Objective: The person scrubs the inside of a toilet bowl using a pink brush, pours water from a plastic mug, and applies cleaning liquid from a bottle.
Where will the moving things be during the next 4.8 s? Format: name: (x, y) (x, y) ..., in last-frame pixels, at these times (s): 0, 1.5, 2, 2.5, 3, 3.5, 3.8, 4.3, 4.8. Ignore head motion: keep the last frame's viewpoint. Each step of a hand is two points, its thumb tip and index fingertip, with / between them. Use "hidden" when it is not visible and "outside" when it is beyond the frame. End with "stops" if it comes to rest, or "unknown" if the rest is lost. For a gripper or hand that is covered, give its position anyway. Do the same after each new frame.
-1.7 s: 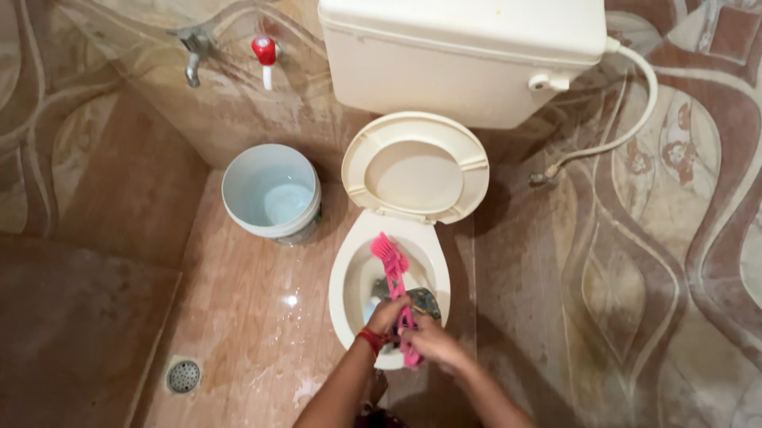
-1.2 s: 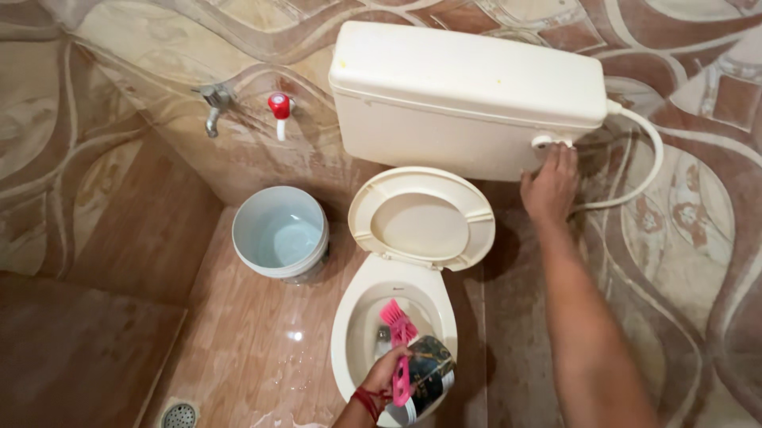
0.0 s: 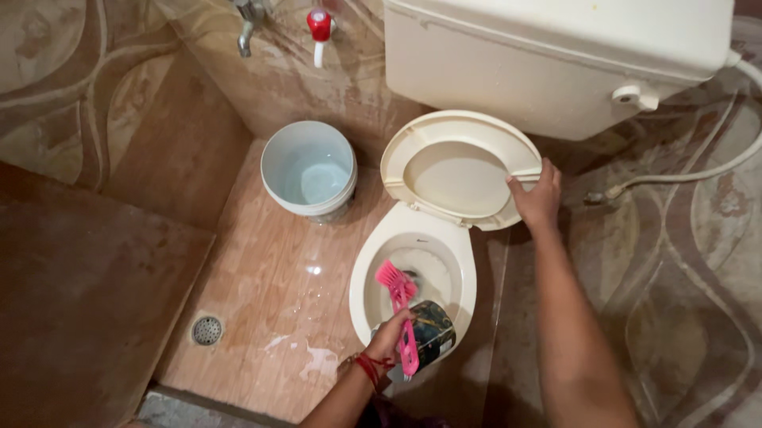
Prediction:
pink toilet brush: (402, 315) (318, 329) (344, 328) (350, 320) (296, 293) (316, 316) (338, 315) (365, 319) (424, 319)
dark printed plastic mug: (424, 335) (350, 336) (377, 334) (380, 323) (344, 294) (352, 325) (367, 340) (386, 322) (405, 323)
cream toilet lid: (460, 174) (418, 282) (419, 277) (421, 281) (432, 249) (454, 177) (456, 172) (461, 168) (461, 168)
cream toilet seat: (462, 170) hidden hidden hidden (412, 290) stops
left hand: (411, 311)/(422, 312) (326, 330)/(333, 328) (353, 326)/(357, 326) (356, 320)/(363, 317) (293, 307)/(309, 301) (317, 328)/(331, 316) (344, 345)/(350, 332) (374, 336)/(374, 324) (422, 323)/(429, 325)
right hand: (510, 178)/(545, 158) (445, 328)/(451, 324) (436, 320)/(441, 324) (445, 317)/(436, 328) (476, 275)/(471, 272) (504, 155)/(516, 162) (491, 161)/(515, 150) (444, 269)/(452, 263) (419, 342)/(414, 334)

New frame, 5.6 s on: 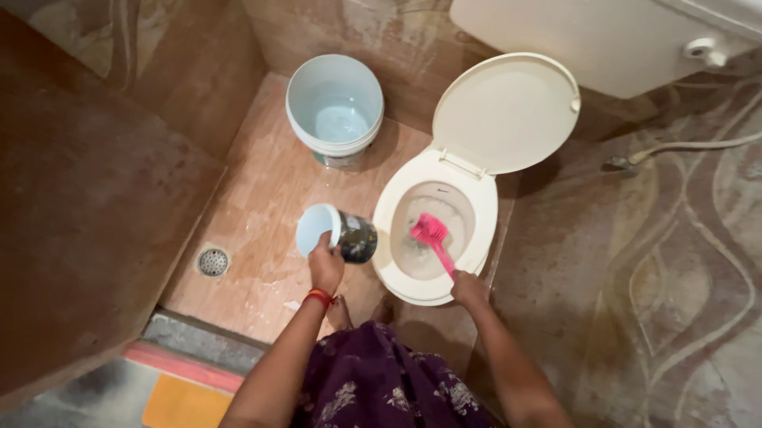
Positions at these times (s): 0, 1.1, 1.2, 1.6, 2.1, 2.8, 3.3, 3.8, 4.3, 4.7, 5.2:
pink toilet brush: (443, 257) (439, 245) (440, 244) (414, 231) (420, 224) (421, 218) (433, 210) (473, 214) (464, 209) stops
dark printed plastic mug: (337, 234) (336, 226) (334, 229) (347, 238) (345, 239) (339, 238) (346, 239) (354, 237) (353, 237) (362, 228) (365, 234)
left hand: (336, 246)/(331, 230) (338, 240)/(334, 230) (340, 242)/(336, 232) (357, 252)/(352, 241) (350, 253)/(345, 242) (347, 253)/(343, 242) (355, 253)/(350, 243) (362, 254)/(358, 242) (361, 253)/(357, 242) (369, 247)/(367, 236) (372, 252)/(370, 242)
right hand: (460, 286)/(454, 276) (440, 274)/(444, 257) (440, 275)/(447, 255) (434, 281)/(431, 257) (436, 261)/(436, 251) (431, 254)/(434, 242) (443, 244)/(443, 231) (472, 245)/(475, 234) (467, 251)/(472, 235) (466, 252)/(471, 234) (465, 244)/(472, 233)

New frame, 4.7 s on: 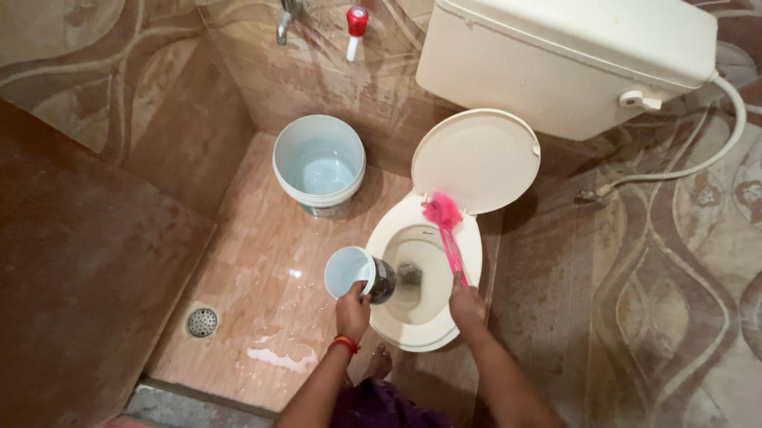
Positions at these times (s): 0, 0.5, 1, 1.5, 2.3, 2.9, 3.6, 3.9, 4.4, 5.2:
pink toilet brush: (452, 250) (449, 252) (455, 253) (472, 269) (477, 290) (435, 254) (420, 257) (421, 262) (423, 261) (407, 277)
left hand: (368, 296)/(365, 285) (371, 301)/(369, 290) (367, 303)/(369, 290) (372, 305)/(375, 293) (370, 312)/(372, 299) (365, 303)/(365, 291) (368, 299)/(368, 287) (368, 294)/(368, 283) (366, 293)/(365, 282) (360, 296)/(358, 286)
right hand: (460, 292)/(463, 274) (459, 285)/(464, 273) (464, 296)/(463, 278) (473, 312)/(479, 296) (482, 334)/(487, 316) (446, 290)/(444, 276) (445, 305)/(436, 285) (445, 307)/(442, 291) (447, 310)/(439, 290) (439, 323)/(428, 303)

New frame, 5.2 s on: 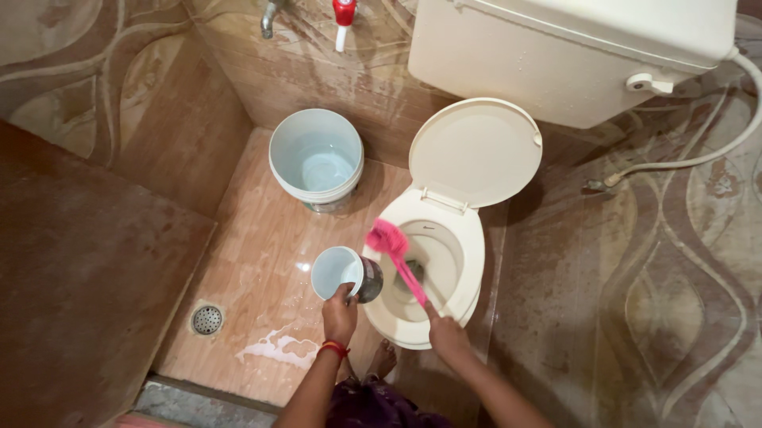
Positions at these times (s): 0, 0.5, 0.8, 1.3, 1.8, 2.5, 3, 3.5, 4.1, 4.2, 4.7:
pink toilet brush: (406, 273) (416, 266) (416, 261) (418, 255) (454, 247) (460, 267) (443, 241) (502, 218) (458, 217) (456, 219) (477, 211)
dark printed plastic mug: (346, 276) (341, 280) (344, 283) (340, 279) (342, 280) (348, 279) (365, 274) (363, 266) (355, 274) stops
left hand: (356, 295)/(353, 285) (352, 297)/(349, 287) (354, 298)/(351, 288) (351, 297)/(348, 286) (350, 295)/(346, 285) (357, 298)/(355, 287) (374, 293)/(369, 282) (372, 288)/(367, 276) (362, 296)/(358, 284) stops
right hand: (439, 321)/(428, 300) (447, 308)/(437, 288) (443, 302)/(434, 284) (446, 299)/(436, 280) (468, 293)/(463, 273) (462, 297)/(462, 274) (449, 282)/(453, 254) (492, 279)/(508, 252) (441, 278)/(458, 253) (439, 272)/(459, 247) (469, 294)/(478, 267)

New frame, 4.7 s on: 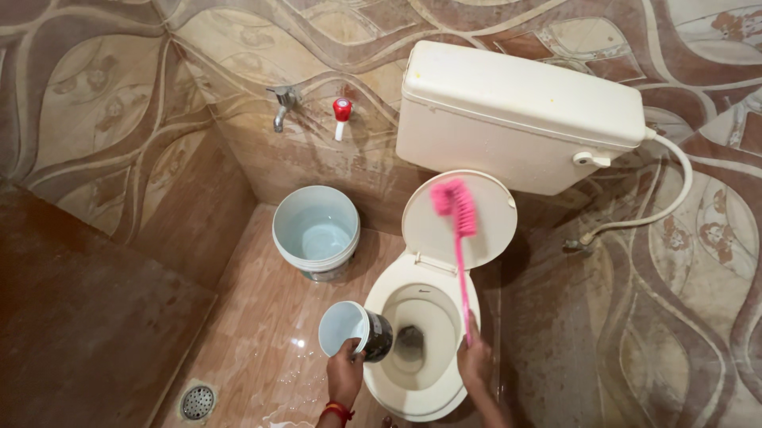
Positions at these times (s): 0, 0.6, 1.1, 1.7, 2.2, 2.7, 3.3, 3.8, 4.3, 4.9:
pink toilet brush: (462, 264) (454, 287) (441, 276) (491, 268) (466, 320) (475, 264) (453, 302) (450, 316) (435, 299) (442, 296)
right hand: (463, 344)/(469, 317) (466, 357)/(465, 327) (458, 340)/(456, 310) (496, 345)/(502, 321) (473, 371)/(475, 346) (468, 336)/(480, 316) (468, 352)/(464, 329) (466, 364)/(463, 341) (436, 357)/(444, 331) (452, 338)/(458, 327)

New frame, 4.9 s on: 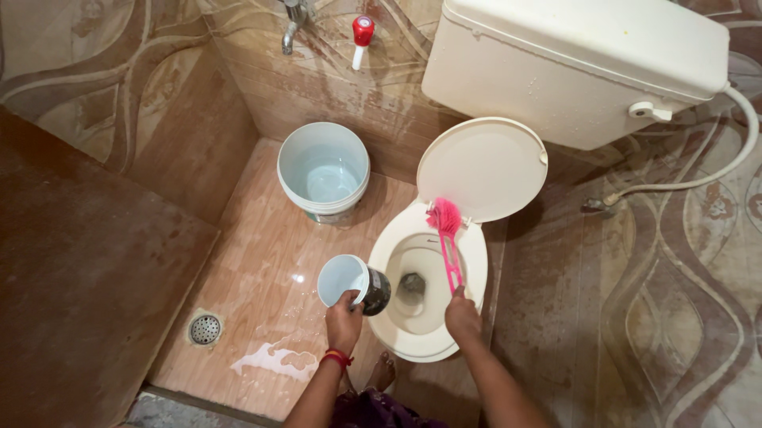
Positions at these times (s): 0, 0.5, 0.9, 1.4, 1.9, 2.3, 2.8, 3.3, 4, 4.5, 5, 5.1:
pink toilet brush: (451, 256) (467, 268) (465, 262) (425, 269) (417, 272) (415, 281) (449, 272) (462, 283) (488, 299) (444, 315) (431, 297) (441, 291)
dark printed plastic mug: (354, 285) (351, 284) (358, 286) (354, 287) (352, 288) (351, 285) (353, 285) (360, 283) (372, 289) (366, 293) (357, 297) (361, 297)
left hand: (361, 303)/(358, 293) (359, 303)/(356, 292) (366, 304)/(361, 293) (362, 304)/(357, 293) (361, 304)/(357, 294) (361, 303)/(357, 292) (362, 303)/(359, 292) (367, 304)/(365, 294) (379, 311)/(379, 299) (374, 313)/(374, 300) (368, 317)/(367, 304) (371, 318)/(371, 305)
right hand: (457, 299)/(463, 287) (472, 308)/(482, 310) (470, 305)/(475, 291) (449, 315)/(447, 297) (441, 315)/(436, 298) (444, 327)/(439, 309) (464, 327)/(462, 302) (469, 340)/(469, 315) (493, 344)/(492, 323) (448, 357)/(447, 330) (457, 332)/(452, 308) (455, 324)/(454, 306)

